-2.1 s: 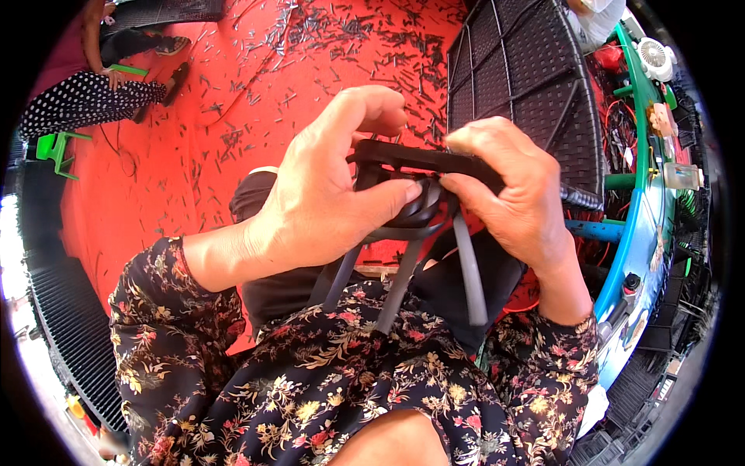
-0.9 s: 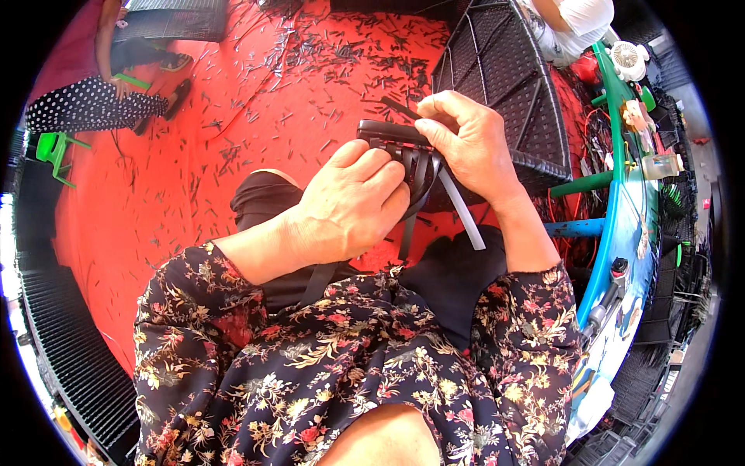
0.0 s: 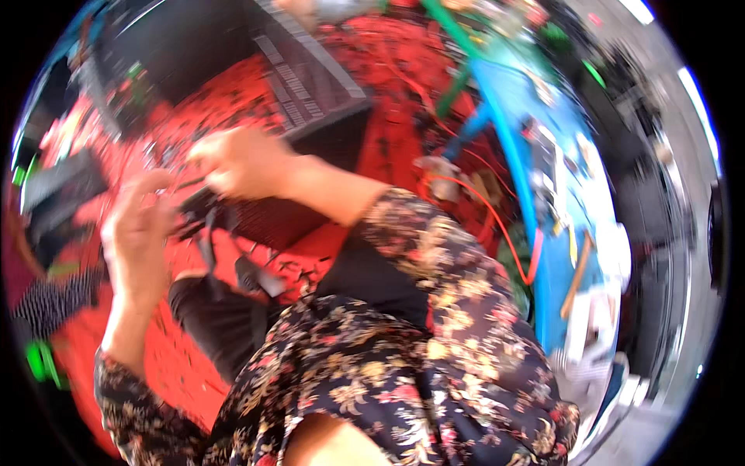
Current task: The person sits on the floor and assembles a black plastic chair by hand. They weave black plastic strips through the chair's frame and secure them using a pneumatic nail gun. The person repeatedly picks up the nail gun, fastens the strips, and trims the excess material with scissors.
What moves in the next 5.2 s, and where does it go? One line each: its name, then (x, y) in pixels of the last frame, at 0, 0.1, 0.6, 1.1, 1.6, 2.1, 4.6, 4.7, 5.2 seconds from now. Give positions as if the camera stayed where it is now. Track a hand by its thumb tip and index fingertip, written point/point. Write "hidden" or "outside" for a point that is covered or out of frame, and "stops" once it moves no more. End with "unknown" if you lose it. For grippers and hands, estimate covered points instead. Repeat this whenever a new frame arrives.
black woven chair frame: (291, 146) (298, 147) (268, 151) (265, 151) (261, 152) (276, 148) (250, 167) (260, 162) (294, 134)
left hand: (158, 198)/(158, 177) (112, 159)/(117, 148) (149, 188)/(155, 185) (147, 193)/(152, 191) (151, 194)/(156, 193) (167, 188)/(170, 188) (150, 189)/(146, 189) (151, 189)/(148, 189) (186, 197)/(177, 203)
right hand: (206, 175)/(191, 162) (201, 179)/(187, 170) (333, 135)/(327, 109) (577, 217)/(582, 213) (668, 224)/(646, 145) (676, 356)/(681, 385) (558, 204)/(556, 201) (550, 196)/(550, 196) (534, 154)/(539, 142)

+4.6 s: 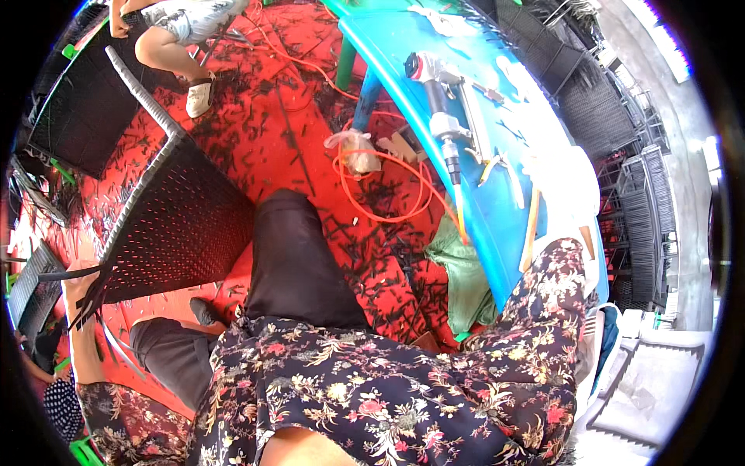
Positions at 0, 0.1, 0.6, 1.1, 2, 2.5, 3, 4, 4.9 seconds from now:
black woven chair frame: (175, 204) (184, 193) (167, 192) (129, 211) (201, 199) (204, 192) stops
gray and red pneumatic nail gun: (446, 105) (446, 105) (446, 105) (441, 76) (90, 314) (84, 310) (72, 312) (68, 312) (73, 307)
left hand: (96, 264)/(93, 265) (98, 261)/(95, 261) (109, 284)/(107, 289) (137, 314)/(127, 322) (233, 283)/(222, 291) (240, 279)/(227, 288) (240, 281)/(228, 289) (236, 279)/(226, 286) (238, 274)/(227, 282)
right hand: (530, 161)/(527, 156) (519, 152)/(519, 151) (490, 106)/(495, 90) (496, 120)/(506, 117) (345, 278)/(257, 255) (339, 261)/(258, 245) (327, 250)/(254, 238) (323, 250)/(248, 235) (345, 241)/(263, 230)

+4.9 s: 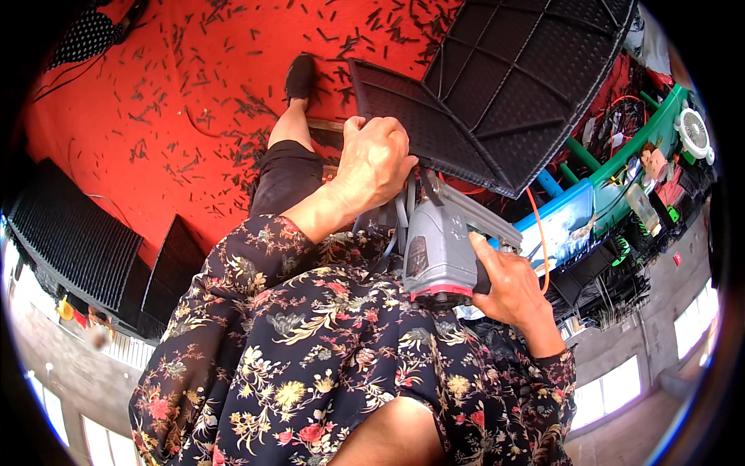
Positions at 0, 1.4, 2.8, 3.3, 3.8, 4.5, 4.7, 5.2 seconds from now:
black woven chair frame: (483, 111) (485, 111) (456, 105) (421, 99) (440, 57) (438, 3) (434, 1) (457, 128)
gray and red pneumatic nail gun: (451, 242) (450, 234) (476, 266) (480, 271) (523, 290) (531, 286) stops
left hand: (408, 160)/(400, 157) (406, 162)/(401, 159) (338, 126)/(325, 120) (288, 109)/(285, 94) (220, 89)/(196, 93) outside outside (243, 110)/(251, 90)
right hand: (476, 291)/(474, 233) (477, 282)/(475, 222) (452, 287)/(468, 274) (457, 277)/(473, 270) (505, 268)/(510, 281) (485, 297)/(489, 296) (502, 303)/(508, 301) (539, 275)/(544, 274)

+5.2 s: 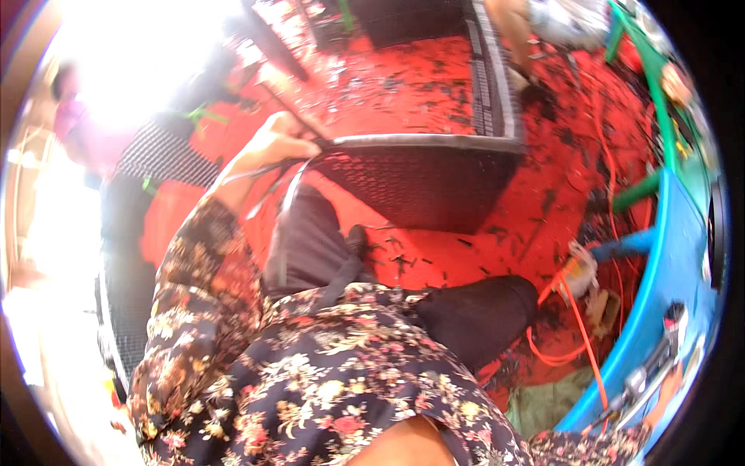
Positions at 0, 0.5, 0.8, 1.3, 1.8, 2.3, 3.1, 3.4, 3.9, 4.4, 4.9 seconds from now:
black woven chair frame: (442, 157) (468, 159) (500, 133) (486, 145) (493, 143) (480, 145) (486, 162) (487, 168) (485, 174) (481, 164) (466, 138)
metal blade tool with pink ribbon: hidden hidden (653, 322) (601, 202) (571, 277) (537, 245) (531, 320) (532, 329) (526, 324) (525, 317) (542, 292)
left hand: (316, 144)/(321, 144) (378, 153)/(374, 163) (416, 191)/(444, 166) (435, 241)/(445, 204) (441, 200)/(453, 181) (413, 235)/(413, 224) (400, 288)/(404, 273) (396, 288)/(397, 276) (394, 292)/(399, 281) (393, 273)/(394, 261) (404, 230)/(404, 215)
right hand: (674, 359)/(679, 353) (675, 378)/(679, 369) (647, 344)/(664, 302) (583, 264)/(581, 215) (580, 326)/(597, 284) (581, 278)/(567, 225) (529, 362)/(539, 321) (505, 385)/(521, 343) (481, 363)/(486, 337) (507, 353)/(519, 316) (532, 326)/(543, 292)

